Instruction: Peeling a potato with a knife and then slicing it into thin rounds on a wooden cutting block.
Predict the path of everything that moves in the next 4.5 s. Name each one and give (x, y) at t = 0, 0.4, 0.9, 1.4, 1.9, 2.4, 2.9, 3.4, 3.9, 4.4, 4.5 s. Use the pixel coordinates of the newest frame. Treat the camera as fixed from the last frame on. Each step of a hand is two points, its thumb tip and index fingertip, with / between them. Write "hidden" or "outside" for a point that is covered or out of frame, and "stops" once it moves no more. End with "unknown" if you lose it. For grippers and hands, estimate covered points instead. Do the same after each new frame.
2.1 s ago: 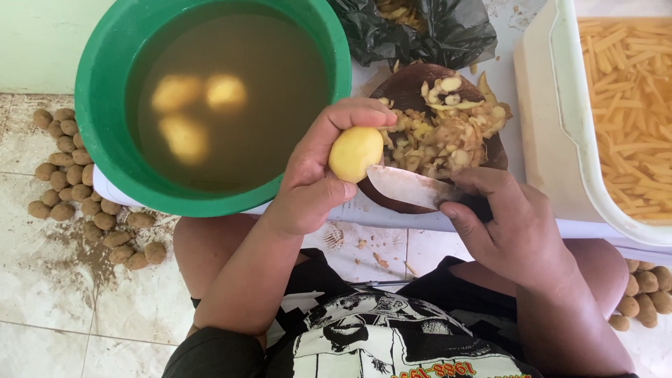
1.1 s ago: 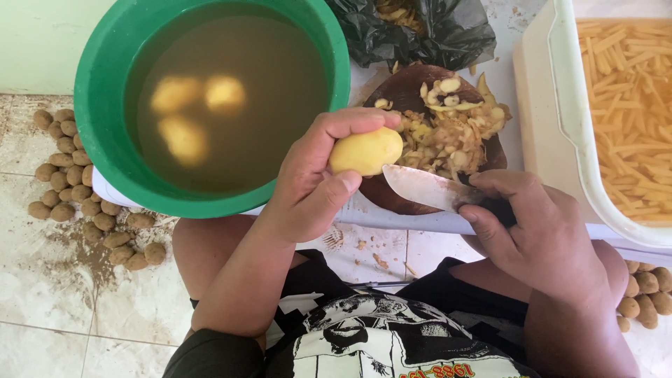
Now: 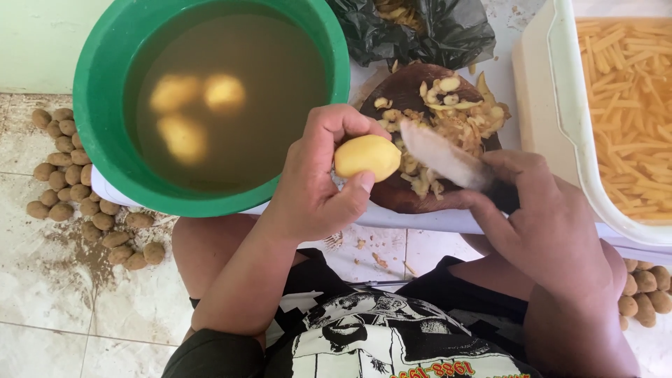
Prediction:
peeled yellow potato: (368, 159) (370, 153) (389, 180) (392, 165) (388, 146) (266, 92) (235, 120) (202, 151) stops
black-handled knife: (472, 174) (479, 169) (474, 167) (484, 154) (487, 144) (495, 137) (511, 148) (509, 158) (525, 163) hidden hidden
pile of potato peels: (446, 131) (446, 131) (446, 131) (446, 131) (446, 131) (446, 131) (446, 131) (446, 131) (446, 131) (467, 153) (465, 140)
left hand: (365, 179)/(364, 126) (371, 177)/(360, 121) (383, 209)/(421, 125) (383, 182)/(390, 96) (370, 151)/(393, 100) (275, 97)/(277, 64) (257, 100)/(254, 90) (334, 140)/(340, 81) (444, 195)/(426, 112) (451, 178)/(434, 85) (451, 166)/(445, 81)
right hand: (463, 199)/(503, 158) (471, 193)/(511, 152) (463, 190)/(506, 152) (478, 183)/(520, 149) (495, 176)/(514, 150) (502, 173)/(526, 137) (520, 194)/(547, 154) (494, 196)/(521, 171) (522, 187)/(533, 167) (475, 139)/(504, 90) (450, 125)/(476, 76)

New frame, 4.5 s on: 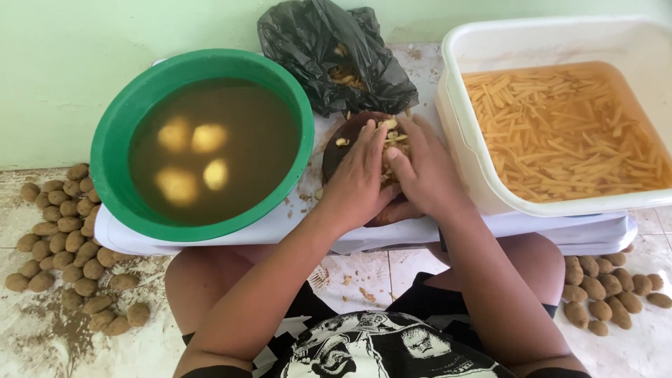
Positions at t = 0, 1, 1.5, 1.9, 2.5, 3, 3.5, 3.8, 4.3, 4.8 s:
black plastic bag: (336, 63) (355, 56) (353, 56) (348, 37) (339, 32) (344, 39) (364, 31) (336, 49) stops
pile of potato peels: (391, 150) (377, 155) (348, 50) (328, 70) stops
small bunch of potato peel scraps: hidden (369, 162) (369, 162) (369, 162) (369, 162) (369, 162) (369, 162) (369, 162) (369, 162) (357, 150)
left hand: (399, 184)/(381, 123) (343, 62)/(349, 30) (314, 43)/(312, 16) (291, 25)/(306, 17) (252, 26)/(251, 27) (317, 104)/(304, 85) (306, 31)/(330, 29) (339, 90)/(337, 84) (378, 187)/(339, 144) (368, 168)/(348, 129)
right hand: (391, 153)/(404, 120) (378, 163)/(377, 147) (332, 58)/(337, 64) (348, 26)/(363, 48) (407, 11)/(413, 12) (421, 58)/(424, 53) (430, 10)/(422, 6) (394, 76)/(388, 62) (389, 146)/(377, 119) (382, 126)/(364, 110)

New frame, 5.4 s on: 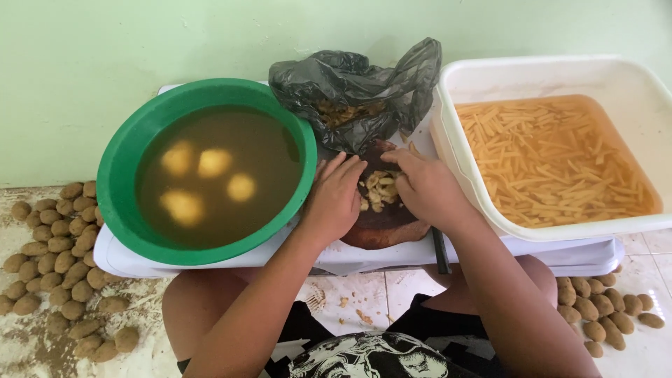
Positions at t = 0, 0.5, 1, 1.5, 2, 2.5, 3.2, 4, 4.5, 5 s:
black-handled knife: (438, 239) hidden hidden hidden hidden hidden (452, 226) (406, 232) (402, 232) (416, 205)
small bunch of potato peel scraps: (379, 189) (376, 194) (357, 203) (370, 209) (380, 211) (379, 212) (379, 212) (382, 208) (389, 203) (400, 173)
left hand: (354, 191)/(363, 164) (361, 179)/(372, 163) (339, 196)/(360, 178) (379, 240)/(353, 199) (379, 237)/(375, 180) (355, 224)/(359, 197) (354, 235)/(355, 204) (368, 216)/(372, 189) (369, 209)/(382, 186) (319, 109)/(323, 105)
right hand: (405, 177)/(386, 164) (392, 197)/(369, 162) (368, 198)/(355, 187) (384, 222)/(373, 191) (415, 220)/(396, 191) (424, 248)/(433, 213) (453, 269)/(465, 233) (424, 281)/(422, 245) (420, 276)/(415, 240) (435, 247)/(429, 214)

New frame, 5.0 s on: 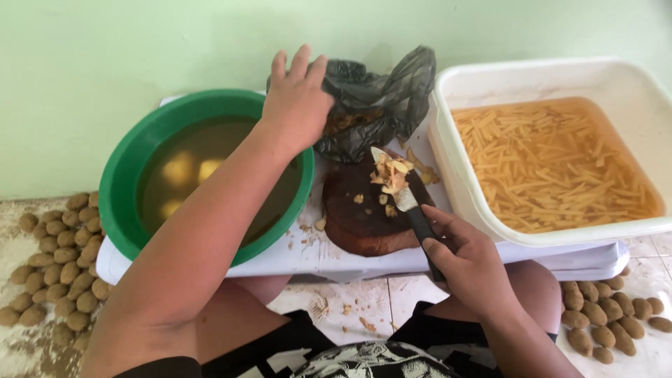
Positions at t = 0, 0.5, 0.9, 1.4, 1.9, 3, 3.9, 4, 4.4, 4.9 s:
black-handled knife: (410, 206) (362, 116) (389, 139) (424, 212) (421, 228) (401, 239) (430, 230) (434, 234) (423, 250) (423, 253)
black plastic bag: (362, 107) (359, 86) (358, 94) (346, 112) stops
left hand: (312, 113)/(316, 109) (308, 59)/(312, 41) (307, 71)/(306, 49) (356, 211)/(357, 181) (383, 243)/(358, 198) (367, 234)/(358, 215) (367, 229)/(358, 220) stops
right hand: (430, 246)/(423, 214) (368, 140)/(367, 116) (400, 169)/(403, 146) (445, 250)/(443, 219) (442, 267)/(438, 240) (435, 277)/(422, 250) (453, 270)/(452, 243) (457, 274)/(456, 247) (451, 294)/(447, 263) (449, 297)/(448, 268)

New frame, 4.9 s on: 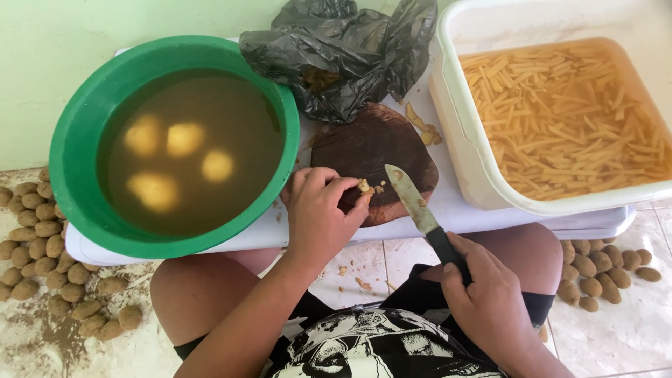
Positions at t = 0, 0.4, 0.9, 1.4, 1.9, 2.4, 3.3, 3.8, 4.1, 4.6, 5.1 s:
black-handled knife: (426, 223) (403, 224) (402, 215) (418, 198) (392, 145) (398, 126) (414, 79) (440, 195) (439, 198) (418, 210) (416, 207)
black plastic bag: (338, 58) (338, 58) (338, 58) (338, 58) (363, 63) (363, 45) (354, 48) (324, 40) stops
left hand: (363, 196)/(356, 186) (364, 193)/(357, 185) (362, 187)/(359, 165) (348, 182)/(353, 161) (320, 44)/(315, 54) (334, 18)/(356, 16) (306, 4)/(295, 4) (371, 218)/(378, 186) (357, 211)/(360, 209) (307, 220)/(297, 212) (212, 178)/(217, 160)
right hand: (453, 270)/(454, 238) (431, 269)/(430, 237) (435, 253)/(420, 229) (451, 238)/(437, 212) (410, 181)/(409, 157) (370, 47)/(370, 27) (436, 131)/(434, 100) (473, 242)/(471, 211) (477, 247)/(476, 218) (455, 257)/(455, 231) (454, 255)/(451, 231)

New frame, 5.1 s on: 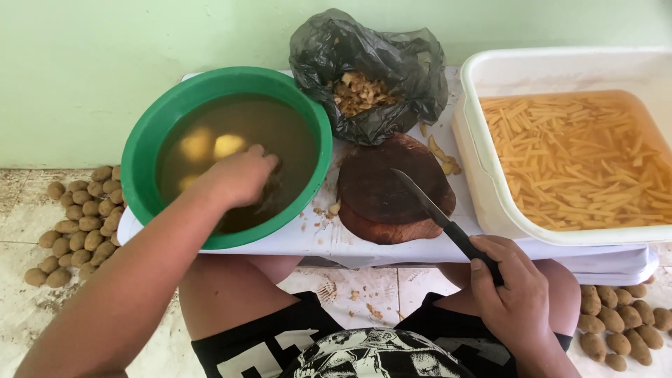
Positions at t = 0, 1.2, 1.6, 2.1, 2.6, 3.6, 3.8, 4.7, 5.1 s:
peeled yellow potato: hidden (263, 164) (265, 163) (264, 144) (274, 136) (270, 140) (325, 145) (413, 178) (412, 177)
black-handled knife: (443, 220) (450, 205) (447, 210) (450, 209) (439, 209) (439, 212) (445, 210) (431, 204) (432, 204)
left hand: (262, 185)/(268, 171) (258, 184)/(272, 154) (272, 179)/(266, 150) (261, 161)/(259, 136) (268, 153)/(273, 125) (273, 160)/(271, 127) (324, 163)/(324, 128) (404, 197)/(403, 171) (402, 198)/(401, 170)
right hand: (477, 266)/(475, 243) (467, 261)/(471, 227) (462, 260)/(474, 228) (463, 257)/(474, 225) (453, 257)/(465, 224) (454, 258)/(464, 229) (457, 257)/(470, 226) (442, 251)/(449, 214) (445, 252)/(446, 213)

